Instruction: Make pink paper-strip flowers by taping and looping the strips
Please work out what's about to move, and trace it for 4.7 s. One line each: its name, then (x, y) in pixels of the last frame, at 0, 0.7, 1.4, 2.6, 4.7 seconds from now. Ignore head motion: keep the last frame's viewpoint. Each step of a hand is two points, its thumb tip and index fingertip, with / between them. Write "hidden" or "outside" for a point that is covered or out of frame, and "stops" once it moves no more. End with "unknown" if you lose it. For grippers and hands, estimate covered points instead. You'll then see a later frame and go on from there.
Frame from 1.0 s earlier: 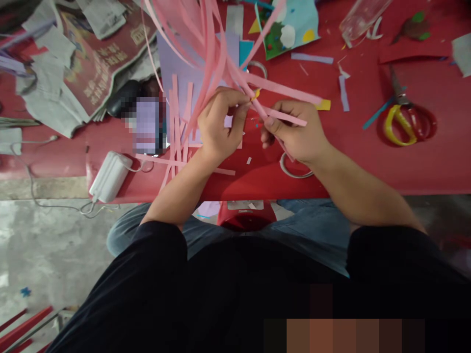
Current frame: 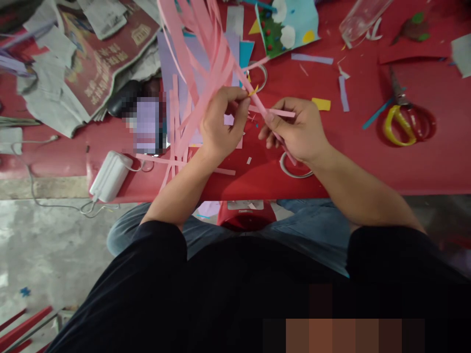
pink paper-strip flower with stem: (219, 57) (224, 57) (216, 55) (285, 53) (296, 93)
left hand: (249, 107)/(244, 100) (248, 100)/(244, 102) (248, 100)/(242, 106) (179, 157)/(192, 140) (240, 240)/(245, 224)
right hand: (260, 112)/(270, 123) (265, 106)/(267, 124) (265, 106)/(266, 125) (316, 158)/(329, 147) outside

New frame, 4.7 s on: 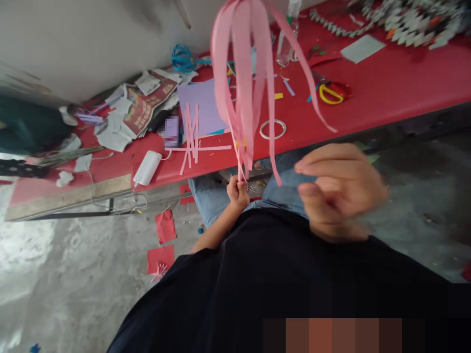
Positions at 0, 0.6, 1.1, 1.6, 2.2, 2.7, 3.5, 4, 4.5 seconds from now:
pink paper-strip flower with stem: (244, 78) (262, 86) (299, 99) (287, 103) (292, 115) (292, 123) (300, 122) (299, 120) (301, 118)
left hand: (240, 182)/(245, 182) (244, 185)/(246, 183) (253, 191)/(252, 186) (245, 194)/(246, 188) (245, 198)/(245, 193) unknown
right hand: (294, 187)/(298, 173) (267, 151)/(254, 159) (269, 169)/(280, 155) (261, 167)/(269, 153) (260, 178)/(265, 166) (263, 179)/(262, 168) (268, 177)/(265, 171) (274, 170)/(268, 168) (266, 170)/(262, 166)

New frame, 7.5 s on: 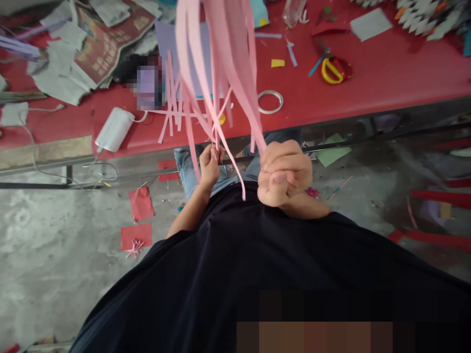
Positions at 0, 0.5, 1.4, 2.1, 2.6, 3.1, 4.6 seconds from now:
pink paper-strip flower with stem: (219, 69) (224, 98) (184, 86) (193, 84) (213, 91) (212, 74) (214, 93)
white tape roll: (269, 102) (269, 102) (269, 102) (269, 102) (269, 102) (269, 102) (250, 150)
right hand: (266, 174)/(258, 166) (275, 128)/(260, 118) (240, 150)/(235, 143) (222, 152)/(223, 145) (231, 140)/(226, 138) (240, 118)/(234, 99) (254, 173)/(255, 171)

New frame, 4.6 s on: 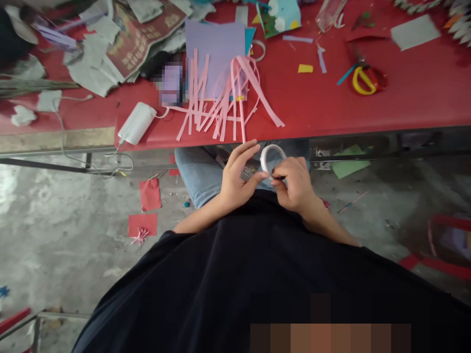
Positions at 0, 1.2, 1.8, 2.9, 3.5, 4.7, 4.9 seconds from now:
white tape roll: (273, 160) (264, 174) (258, 178) (311, 123) (321, 113) stops
left hand: (268, 175)/(263, 147) (257, 190)/(233, 159) (251, 180)/(253, 180) (233, 154)/(230, 152) (242, 175)/(246, 157) (256, 191)/(258, 167) (255, 190)/(259, 169)
right hand: (273, 183)/(273, 180) (261, 181)/(259, 163) (258, 180)/(256, 160) (297, 136)/(299, 121) (263, 163)/(270, 152) (258, 170)/(269, 183) (259, 173)/(271, 186)

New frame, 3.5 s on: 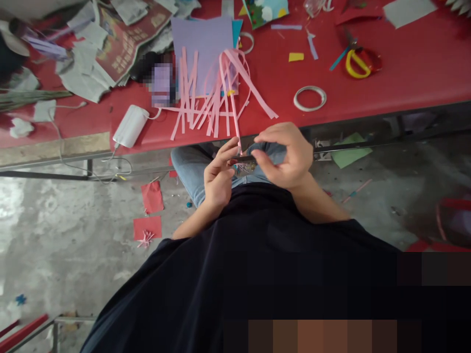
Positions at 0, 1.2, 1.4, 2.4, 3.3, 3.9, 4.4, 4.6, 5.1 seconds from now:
left hand: (234, 168)/(238, 150) (250, 183)/(249, 158) (249, 183)/(251, 160) (248, 184)/(250, 162) (221, 173)/(241, 145) (228, 178)/(253, 150) (246, 184)/(251, 157) (248, 183)/(253, 161) (235, 169)/(236, 157)
right hand: (254, 154)/(259, 142) (251, 162)/(262, 174) (251, 164)/(264, 177) (256, 166)/(256, 175) (255, 156)/(255, 156) (255, 157)/(254, 159) (258, 159)/(261, 162) (254, 163)/(268, 155) (248, 147)/(255, 147)

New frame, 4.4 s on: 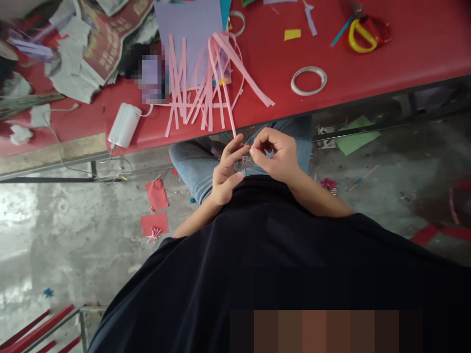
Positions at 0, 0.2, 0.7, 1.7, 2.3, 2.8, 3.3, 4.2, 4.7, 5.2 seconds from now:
pink paper-strip flower with stem: (221, 78) (221, 78) (221, 78) (216, 73) (231, 85) (226, 86) (220, 88) (205, 100) (206, 103) (204, 104)
left hand: (241, 178)/(246, 149) (243, 177)/(248, 153) (230, 163)/(231, 150) (222, 137)/(203, 107) (245, 153)/(222, 127) (239, 148)/(226, 129) (238, 156)/(219, 138) (233, 156)/(218, 147) (249, 170)/(250, 178) (227, 162)/(211, 156)
right hand: (253, 150)/(256, 154) (249, 155)/(263, 146) (243, 139)/(250, 139) (247, 137)/(253, 137) (251, 154)/(256, 152) (249, 155)/(254, 154) (248, 154)/(252, 153) (243, 159)/(249, 158) stops

